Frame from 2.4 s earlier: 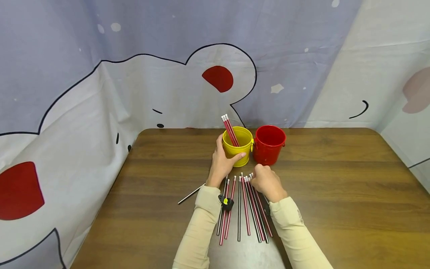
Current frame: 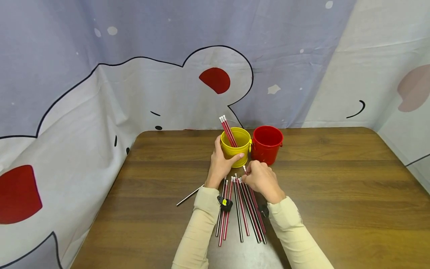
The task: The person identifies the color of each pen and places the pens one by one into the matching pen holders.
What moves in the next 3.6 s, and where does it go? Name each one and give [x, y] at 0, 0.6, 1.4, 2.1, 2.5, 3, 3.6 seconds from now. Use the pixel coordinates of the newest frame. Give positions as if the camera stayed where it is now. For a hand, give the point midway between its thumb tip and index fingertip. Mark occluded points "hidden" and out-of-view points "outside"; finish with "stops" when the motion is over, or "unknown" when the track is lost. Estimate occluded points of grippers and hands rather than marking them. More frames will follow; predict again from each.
red pencil with white eraser: [255, 200] [253, 185] [249, 169] [249, 166] [249, 162] [243, 141] [239, 124]
right hand: [245, 177] [246, 164] [247, 153] [246, 151] [248, 147] [243, 125] [238, 107]

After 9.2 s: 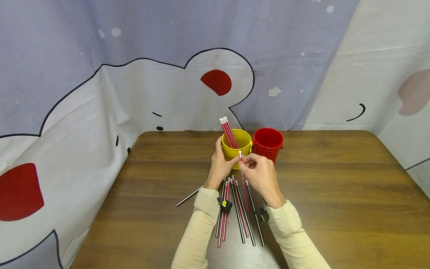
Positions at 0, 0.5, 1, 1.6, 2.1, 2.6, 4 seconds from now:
red pencil with white eraser: [245, 182] [244, 179] [243, 173] [242, 168] [242, 157] [239, 141] [238, 132]
right hand: [241, 163] [240, 161] [239, 158] [238, 155] [239, 143] [236, 127] [236, 119]

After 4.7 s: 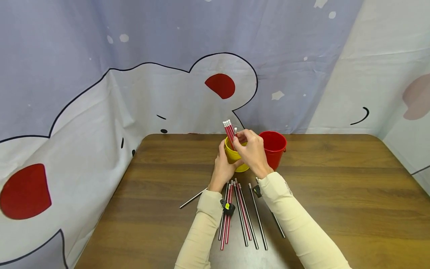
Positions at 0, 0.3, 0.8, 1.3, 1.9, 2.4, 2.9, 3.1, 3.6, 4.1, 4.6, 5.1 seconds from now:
red pencil with white eraser: [239, 147] [238, 147] [236, 137] stops
red pencil with white eraser: [243, 209] [243, 209] [243, 209] [243, 209] [243, 209] [243, 210] [243, 210] [244, 209] [246, 204] [249, 198] [247, 185] [245, 173]
right hand: [235, 138] [234, 141] [243, 150] [238, 173] [238, 188] [239, 190] [239, 191] [239, 190] [243, 185] [246, 181] [243, 171] [243, 159]

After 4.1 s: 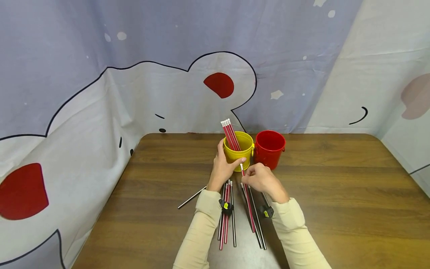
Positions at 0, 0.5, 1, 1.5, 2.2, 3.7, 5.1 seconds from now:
red pencil with white eraser: [248, 198] [245, 185] [243, 173] [241, 169] [242, 157] [239, 131] [238, 149]
right hand: [244, 180] [242, 170] [242, 158] [238, 157] [240, 142] [237, 119] [235, 144]

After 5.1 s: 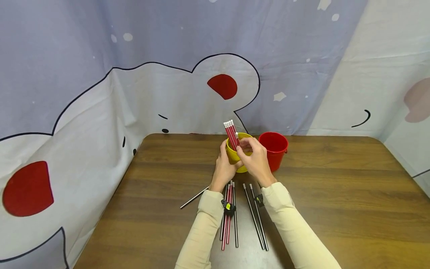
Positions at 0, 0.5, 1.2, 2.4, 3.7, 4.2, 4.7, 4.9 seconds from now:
red pencil with white eraser: [241, 149] [238, 137] stops
red pencil with white eraser: [229, 213] [229, 213] [229, 213] [233, 214] [245, 209] [249, 204] [248, 197] [247, 193]
right hand: [238, 145] [244, 155] [235, 179] [235, 194] [238, 187] [244, 182] [245, 175] [244, 172]

